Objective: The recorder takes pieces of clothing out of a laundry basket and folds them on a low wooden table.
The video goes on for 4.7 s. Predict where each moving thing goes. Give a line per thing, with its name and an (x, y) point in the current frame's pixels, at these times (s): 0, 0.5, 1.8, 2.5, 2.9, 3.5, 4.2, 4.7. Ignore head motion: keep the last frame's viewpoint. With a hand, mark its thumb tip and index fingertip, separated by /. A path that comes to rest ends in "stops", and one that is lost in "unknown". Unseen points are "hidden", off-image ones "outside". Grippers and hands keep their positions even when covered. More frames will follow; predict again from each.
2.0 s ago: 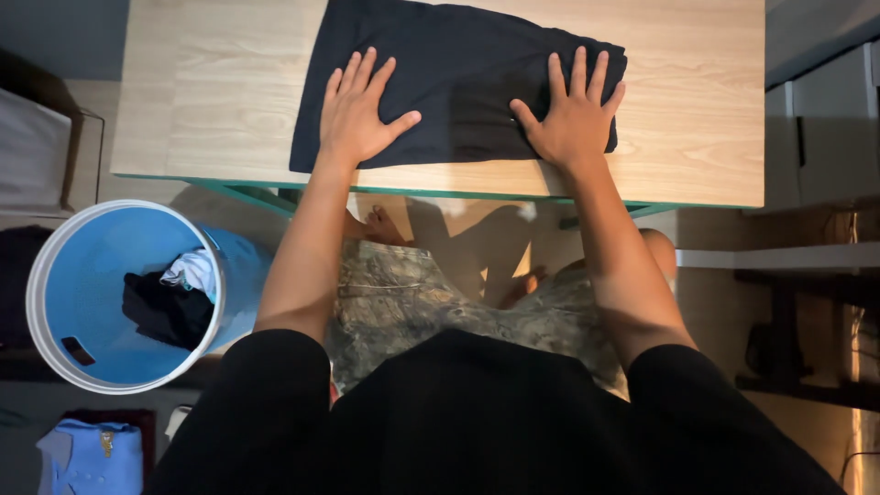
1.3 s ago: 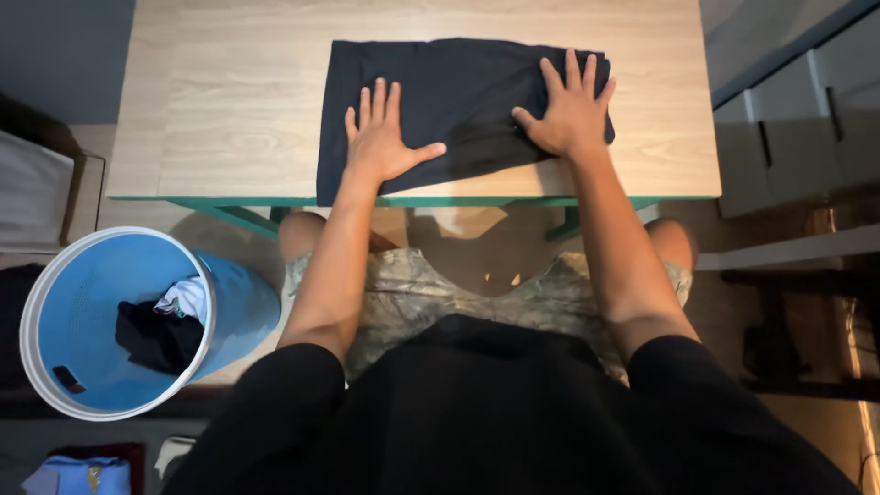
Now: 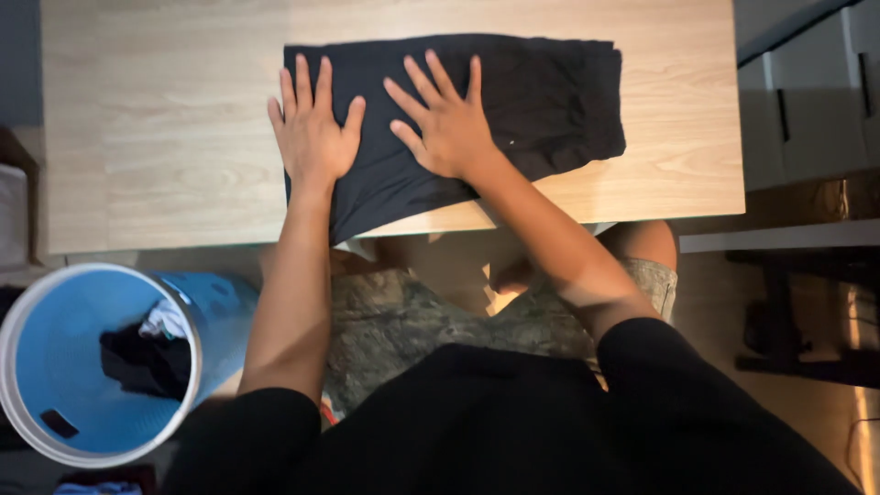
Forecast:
left hand: (361, 102)/(324, 59) (363, 103)/(328, 63) (390, 94)/(380, 54) (380, 95)/(363, 52) (462, 113)/(460, 65) (369, 103)/(337, 61) (371, 105)/(340, 61) (449, 128)/(442, 88)
right hand: (398, 128)/(394, 81) (570, 68)/(582, 34) (408, 144)/(407, 97) (450, 144)/(454, 100) (475, 94)/(473, 49) (542, 60)/(559, 22) (542, 73)/(550, 31) (456, 122)/(453, 79)

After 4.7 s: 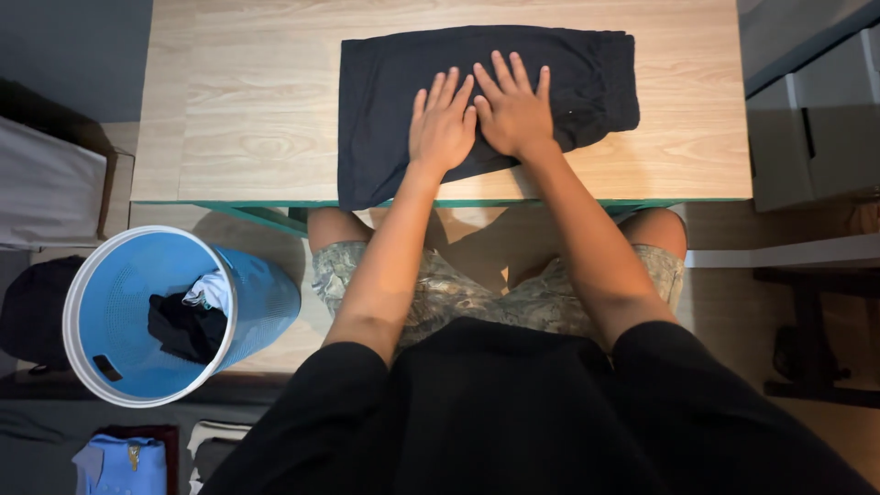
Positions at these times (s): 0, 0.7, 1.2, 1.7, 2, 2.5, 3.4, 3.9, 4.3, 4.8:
left hand: (472, 107)/(468, 72) (346, 65)/(344, 76) (342, 39)/(332, 42) (390, 44)/(389, 36) (428, 91)/(416, 54) (401, 79)/(376, 44) (397, 165)/(345, 142) (463, 74)/(450, 38) (401, 74)/(378, 40) (405, 92)/(402, 70)
right hand: (479, 101)/(478, 64) (394, 151)/(381, 115) (372, 172)/(360, 138) (409, 103)/(412, 100) (464, 94)/(471, 52) (564, 69)/(577, 34) (485, 95)/(487, 58) (487, 94)/(490, 55) (556, 67)/(565, 33) (522, 72)/(536, 37)

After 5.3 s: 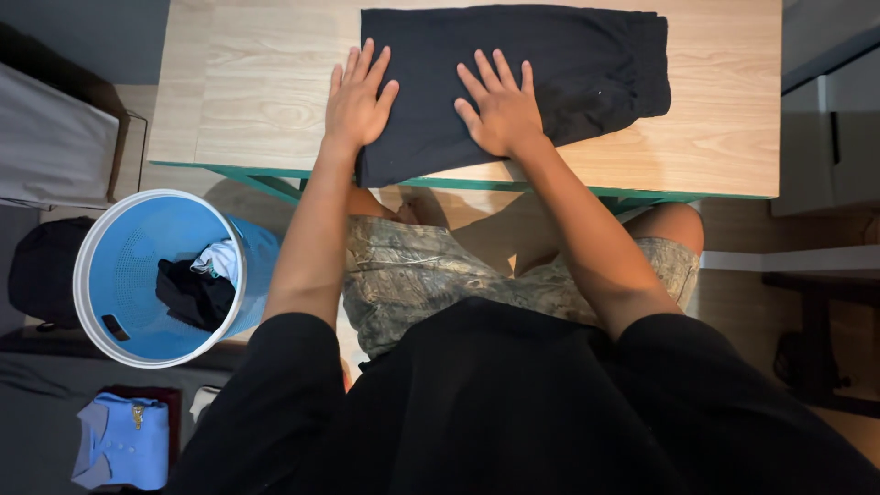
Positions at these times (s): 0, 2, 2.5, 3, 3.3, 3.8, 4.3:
black shorts with red print: (509, 85) (564, 84) (611, 84) (604, 79) (603, 78) (601, 70) (595, 68)
right hand: (459, 105)/(462, 66) (579, 135)/(584, 127) (669, 121)/(668, 117) (634, 83)/(666, 51) (596, 67)/(622, 29) (667, 84)/(696, 80) (656, 117)/(682, 104)

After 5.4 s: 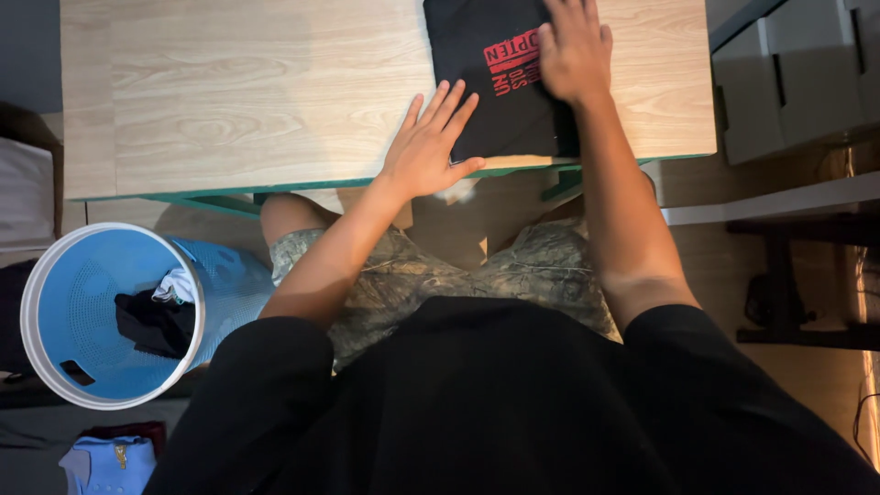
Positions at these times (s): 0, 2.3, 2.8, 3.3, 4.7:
black shorts with red print: (512, 76) outside outside outside outside
left hand: (484, 158)/(473, 93) outside unknown
right hand: (546, 27)/outside outside outside outside outside

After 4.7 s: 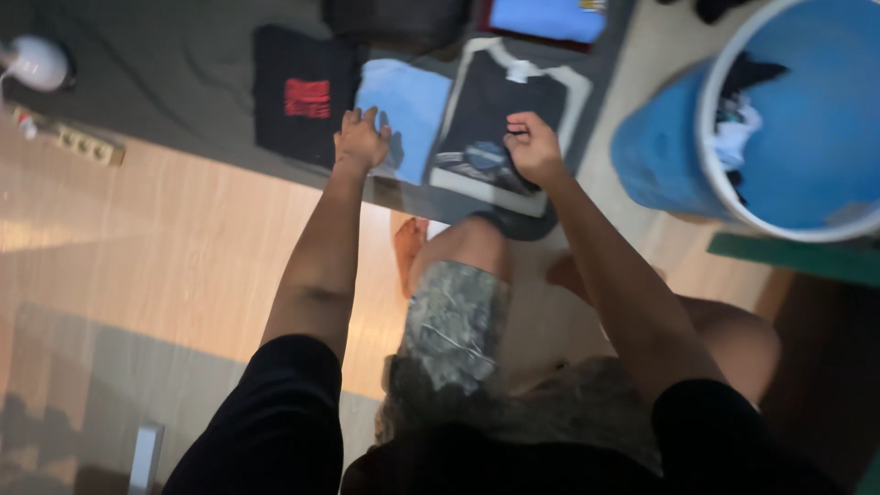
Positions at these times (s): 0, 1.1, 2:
blue laundry basket: (777, 124) (763, 98) (729, 144)
left hand: (390, 129)/(375, 106) (707, 161)/(692, 163) (744, 190)/(721, 190)
right hand: (507, 138)/(510, 121) (792, 219)/(777, 216) (790, 233)/(783, 251)

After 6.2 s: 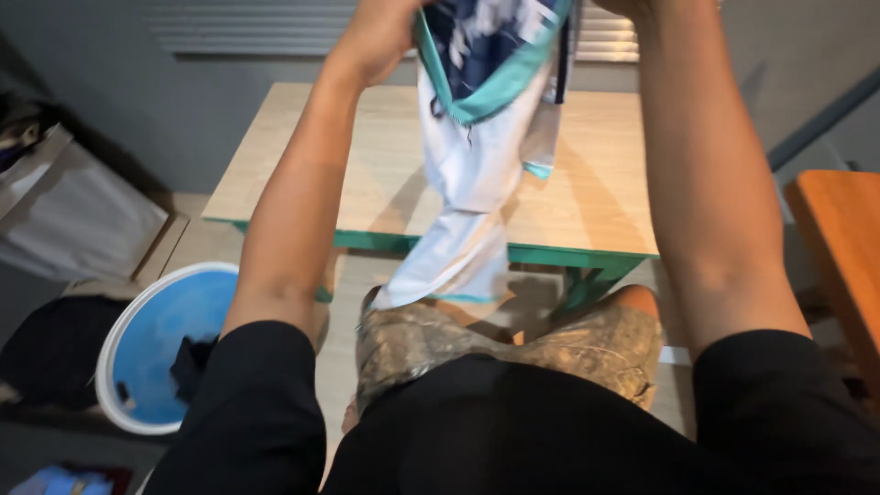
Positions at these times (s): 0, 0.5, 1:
white jersey with teal trim: (481, 138) (494, 124) (455, 162)

